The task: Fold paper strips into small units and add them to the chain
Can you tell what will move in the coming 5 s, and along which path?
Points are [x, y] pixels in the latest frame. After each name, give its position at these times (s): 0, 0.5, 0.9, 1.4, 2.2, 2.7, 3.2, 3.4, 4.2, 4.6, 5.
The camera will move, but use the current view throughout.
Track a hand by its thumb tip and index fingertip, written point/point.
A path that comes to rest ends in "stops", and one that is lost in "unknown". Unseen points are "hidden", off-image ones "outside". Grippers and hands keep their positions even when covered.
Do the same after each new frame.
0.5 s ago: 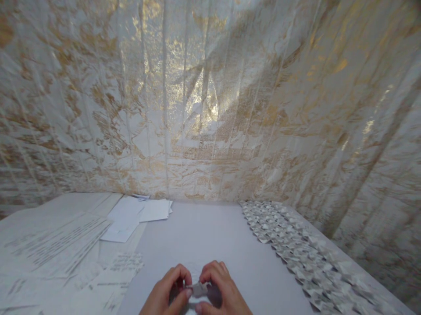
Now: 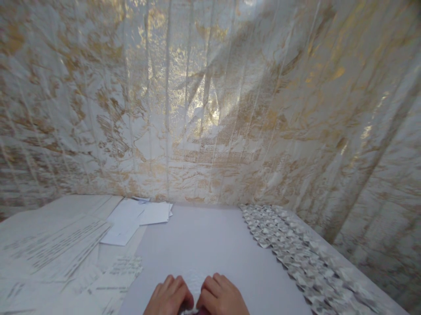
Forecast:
small folded white paper unit: [191, 312] [196, 301] [197, 300] [194, 296] [195, 293] [200, 290] [199, 289] [198, 294] [196, 295] stops
right hand: [191, 303]/[198, 302] [204, 299]/[201, 299] [211, 305]/[197, 297] [200, 298]/[194, 303] [198, 309]/[190, 295] [194, 293]/[195, 288] [196, 296]/[193, 290] [197, 293]/[192, 290] [196, 300]/[199, 296] [196, 301]/[202, 299] [196, 300]/[202, 298]

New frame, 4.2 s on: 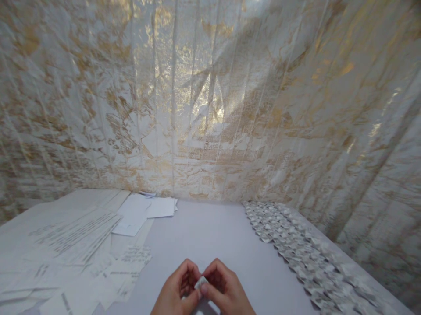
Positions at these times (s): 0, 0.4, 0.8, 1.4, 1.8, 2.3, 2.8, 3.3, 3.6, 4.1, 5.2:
small folded white paper unit: [201, 283] [203, 284] [202, 286] [201, 289] [202, 290] [203, 288] [208, 289] [200, 289] [203, 287] [204, 289] [201, 284]
left hand: [209, 288]/[198, 286] [206, 278]/[200, 295] [204, 281]/[200, 288] [204, 284]/[200, 289] [203, 285]/[197, 282] [204, 285]/[194, 291] [205, 284]/[202, 300] [203, 282]/[195, 296] [208, 287]/[200, 302] [207, 289]/[197, 307] [201, 283]/[195, 293]
right hand: [201, 287]/[204, 285] [201, 288]/[206, 287] [201, 288]/[206, 287] [200, 294]/[203, 288] [203, 290]/[206, 285] [198, 295]/[204, 289] [213, 290]/[207, 293] [201, 293]/[203, 301] [203, 289]/[207, 291] [202, 295]/[202, 281] [204, 283]/[205, 292]

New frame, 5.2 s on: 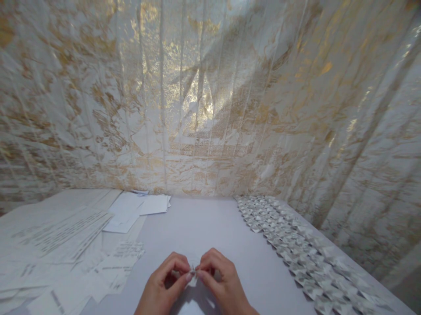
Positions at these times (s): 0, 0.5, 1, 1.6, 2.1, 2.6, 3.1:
left hand: [193, 271]/[188, 281] [189, 262]/[186, 272] [196, 270]/[193, 287] [192, 262]/[195, 268] [191, 271]/[196, 264] [189, 273]/[195, 268] [189, 274]/[192, 270]
right hand: [195, 271]/[197, 279] [190, 277]/[195, 274] [190, 275]/[195, 287] [196, 269]/[192, 266] [201, 269]/[200, 265] [204, 281]/[198, 268] [205, 287]/[197, 267]

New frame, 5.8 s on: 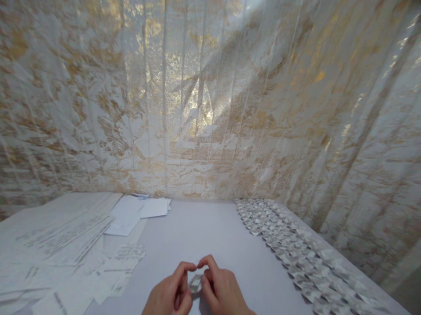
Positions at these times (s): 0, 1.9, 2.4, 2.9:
small folded white paper unit: [196, 283] [254, 235] stops
left hand: [189, 289]/[196, 274] [191, 288]/[197, 286] [170, 269]/[176, 258] unknown
right hand: [204, 280]/[195, 270] [258, 234]/[255, 235] [249, 236]/[243, 233] [218, 293]/[205, 286]

